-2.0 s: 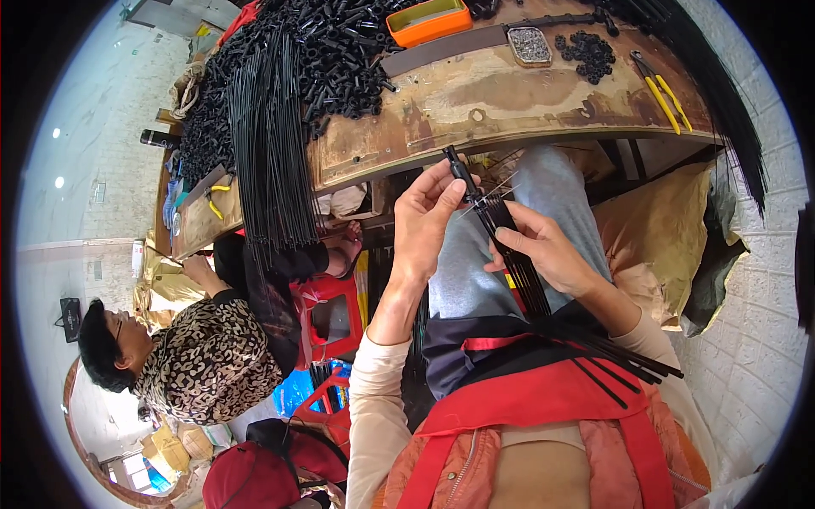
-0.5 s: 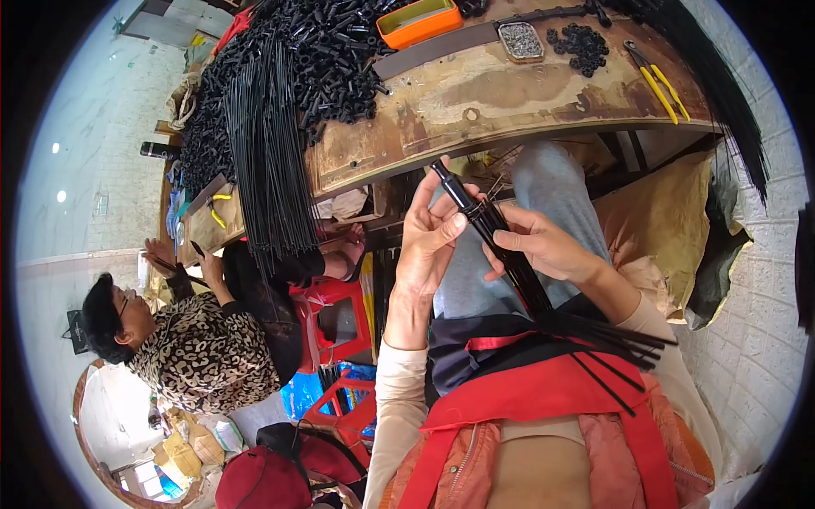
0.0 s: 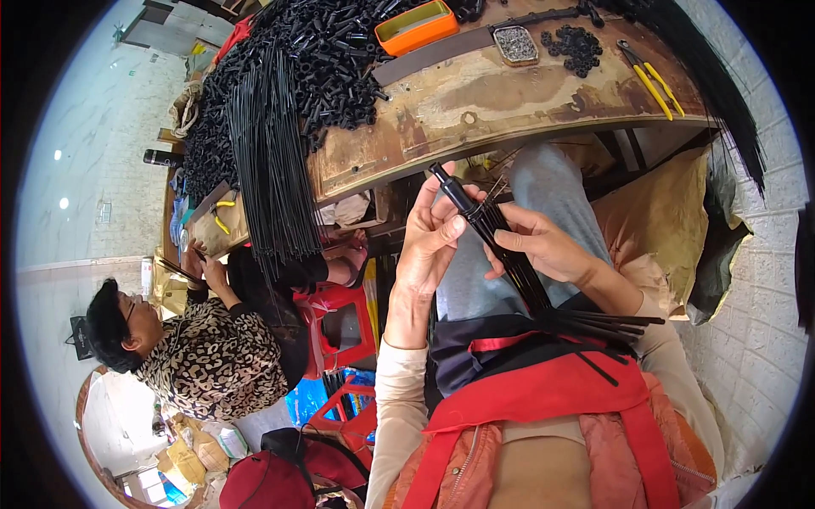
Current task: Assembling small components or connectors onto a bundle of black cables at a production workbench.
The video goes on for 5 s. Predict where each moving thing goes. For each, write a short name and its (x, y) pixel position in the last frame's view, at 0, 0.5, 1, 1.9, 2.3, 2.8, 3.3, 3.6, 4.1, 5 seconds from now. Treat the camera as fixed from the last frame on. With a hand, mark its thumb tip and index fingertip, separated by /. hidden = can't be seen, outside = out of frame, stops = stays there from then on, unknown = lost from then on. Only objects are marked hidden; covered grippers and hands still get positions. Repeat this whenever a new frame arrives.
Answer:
bundle of black umbrella ribs: (513, 265) (511, 262) (483, 251) (467, 233) (474, 228) (469, 234) (464, 239) (458, 229) (459, 227) (456, 239)
left hand: (465, 219)/(449, 172) (463, 217)/(455, 186) (450, 224)/(439, 197) (437, 211)/(430, 175) (443, 203)/(436, 170) (441, 215)/(431, 179) (419, 198)/(426, 170) (464, 201)/(452, 185) (460, 193)/(451, 181) (460, 205)/(453, 194)
right hand: (499, 233)/(479, 227) (490, 232)/(474, 229) (484, 238)/(476, 216) (465, 214)/(459, 212) (473, 208)/(469, 209) (466, 219)/(460, 218) (465, 220)/(456, 217) (466, 214)/(462, 205) (469, 204)/(460, 195) (463, 215)/(460, 203)

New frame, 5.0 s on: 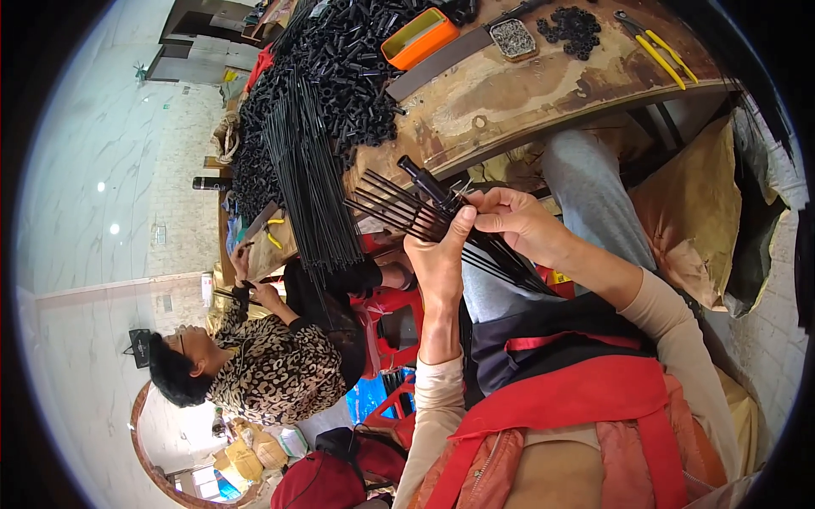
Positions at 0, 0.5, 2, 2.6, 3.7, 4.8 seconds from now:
bundle of black umbrella ribs: (474, 242) (470, 246) (497, 229) (502, 224) (511, 247) (518, 252)
yellow-handled cutting pliers: (655, 46) (655, 46) (655, 46) (611, 161) (589, 219) (593, 246)
left hand: (472, 209)/(466, 199) (467, 218)/(467, 201) (506, 214)/(514, 212) (538, 216)/(535, 204) (540, 242)/(547, 207) (535, 244)/(544, 249)
right hand: (480, 218)/(476, 206) (481, 230)/(483, 227) (622, 105)/(625, 84) (613, 175)/(602, 169) (606, 274)/(609, 234) (594, 251)/(614, 261)

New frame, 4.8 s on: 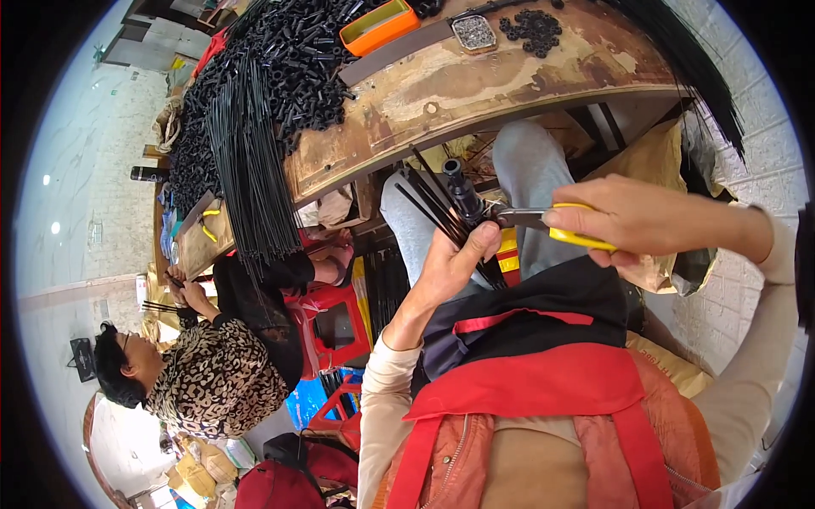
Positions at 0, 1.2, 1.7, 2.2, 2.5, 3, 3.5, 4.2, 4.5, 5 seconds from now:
bundle of black umbrella ribs: (470, 232) (459, 226) (451, 219) (455, 221) (453, 230) (447, 228) (446, 232) (448, 236) (448, 235) (450, 219)
yellow-handled cutting pliers: (550, 221) (537, 195) (529, 188) (534, 193) (542, 238) (530, 223) (521, 225) (526, 227) (521, 225) (525, 214)
left hand: (489, 223)/(496, 230) (481, 216)/(480, 218) (477, 207)/(470, 204) (482, 208)/(483, 178) (483, 222)/(493, 197) (478, 229)/(490, 199) (471, 229)/(479, 203) (479, 228)/(481, 204) (482, 227)/(478, 209) (478, 208)/(478, 186)
right hand: (554, 223)/(570, 237) (563, 196)/(526, 160) (549, 210)/(541, 163) (559, 217)/(553, 177) (558, 274)/(552, 245) (550, 261)/(547, 228) (525, 247)/(521, 232) (536, 244)/(525, 217) (530, 243)/(538, 235) (522, 230)/(530, 220)

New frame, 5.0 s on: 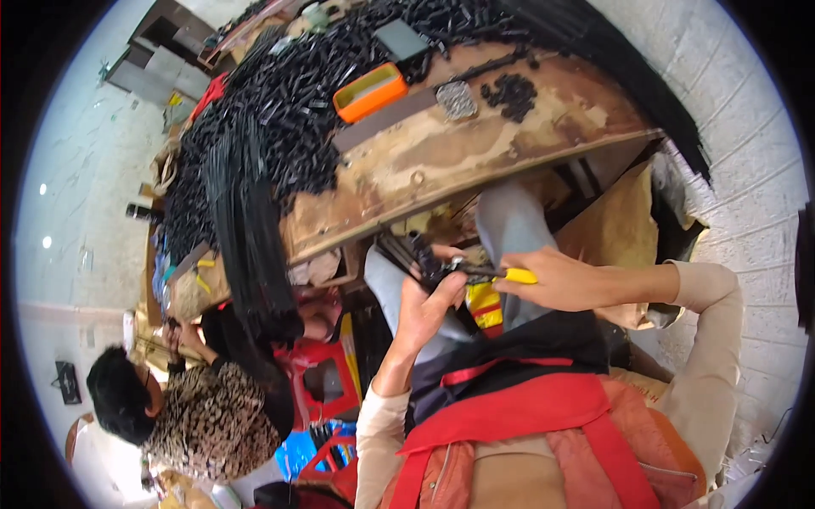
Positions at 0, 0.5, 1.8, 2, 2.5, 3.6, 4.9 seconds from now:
bundle of black umbrella ribs: (436, 282) (443, 222) (411, 281) (427, 284) (436, 284) (434, 278) (451, 276)
yellow-handled cutting pliers: (503, 274) (470, 105) (466, 207) (491, 232) (495, 236) (504, 283) (512, 271)
left hand: (461, 272)/(460, 252) (462, 219)/(454, 207) (432, 272)/(430, 238) (405, 276)/(443, 234) (422, 275)/(460, 237) (417, 270)/(467, 262) (446, 260)/(475, 237)
right hand: (500, 289)/(508, 278) (482, 97)/(475, 89) (451, 231)/(447, 220) (463, 262)/(461, 250) (463, 267)/(461, 255) (516, 296)/(515, 287) (517, 265)/(530, 261)

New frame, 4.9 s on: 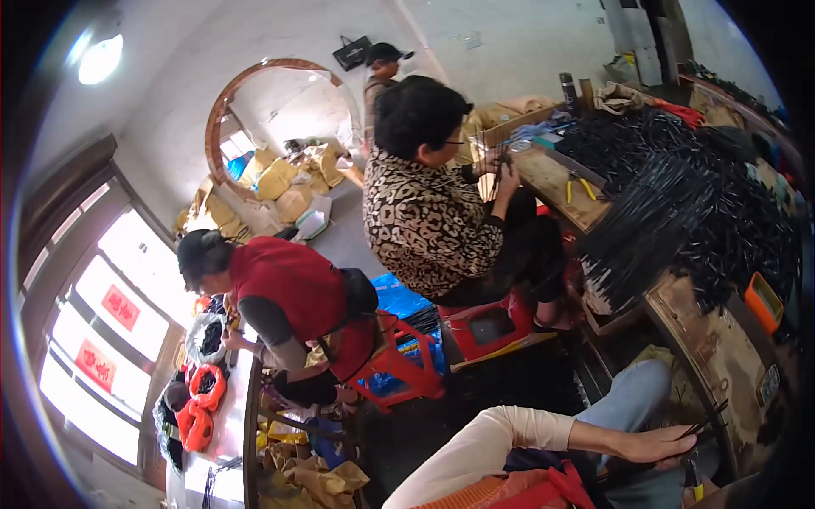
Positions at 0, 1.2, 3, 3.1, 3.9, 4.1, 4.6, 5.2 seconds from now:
bundle of black umbrella ribs: (669, 443) (674, 463) (673, 474) (672, 471) (686, 456) (687, 455) (681, 471) (677, 477)
small black ring cap: hidden hidden hidden hidden hidden (756, 440) (732, 453) (718, 469)
left hand: (690, 437)/(692, 447) (639, 305)/(655, 321) (688, 455)/(693, 455) (688, 451)/(694, 450) (692, 454)/(698, 445) (694, 455)/(701, 443) (690, 482)/(710, 469) (693, 479)/(709, 471)
right hand: (687, 487)/(686, 495) outside/(690, 498) (679, 474)/(694, 471) (679, 471)/(693, 468) unknown

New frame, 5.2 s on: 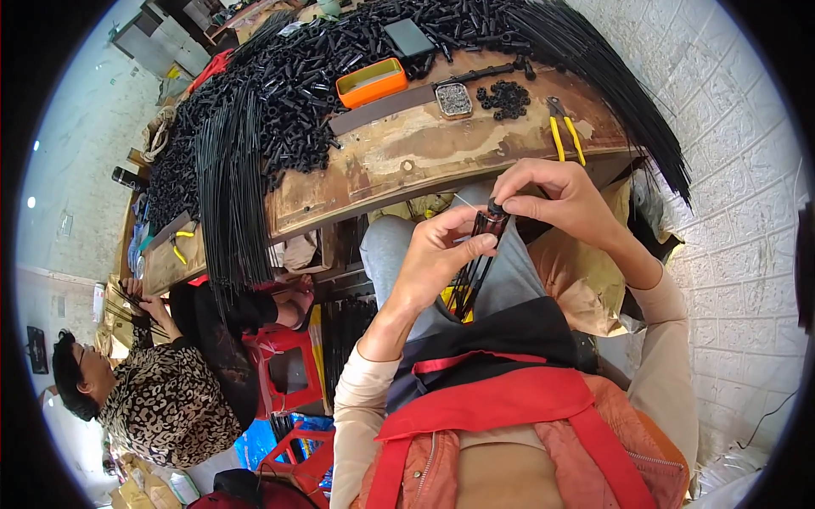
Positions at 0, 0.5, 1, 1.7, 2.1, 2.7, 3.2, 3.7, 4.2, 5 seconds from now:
bundle of black umbrella ribs: (474, 267) (473, 270) (493, 266) (479, 265) (444, 262) (446, 259) (439, 260) (437, 245) (436, 266) (437, 303)
yellow-handled cutting pliers: (564, 129) (564, 129) (564, 129) (564, 129) (564, 129) (564, 129) (564, 129) (564, 129) (564, 150) (483, 223)
small black ring cap: (495, 207) (494, 216) (513, 231) (495, 215) (420, 201) (414, 185) (397, 187) (398, 188) (411, 213) (414, 250)
left hand: (493, 240)/(496, 214) (493, 246)/(494, 227) (493, 237)/(501, 229) (485, 239)/(479, 227) (432, 222)/(407, 191) (430, 205)/(413, 179) (411, 197)/(408, 171) (405, 193)/(389, 161) (434, 217)/(433, 215) (441, 255)/(442, 220)
right hand: (511, 207)/(505, 202) (508, 228)/(504, 213) (521, 249)/(529, 229) (501, 241)/(500, 209) (447, 252)/(442, 244) (435, 242)/(442, 242) (422, 240)/(426, 237) (509, 171)/(518, 160) (563, 155)/(556, 157) (504, 226)/(462, 196)

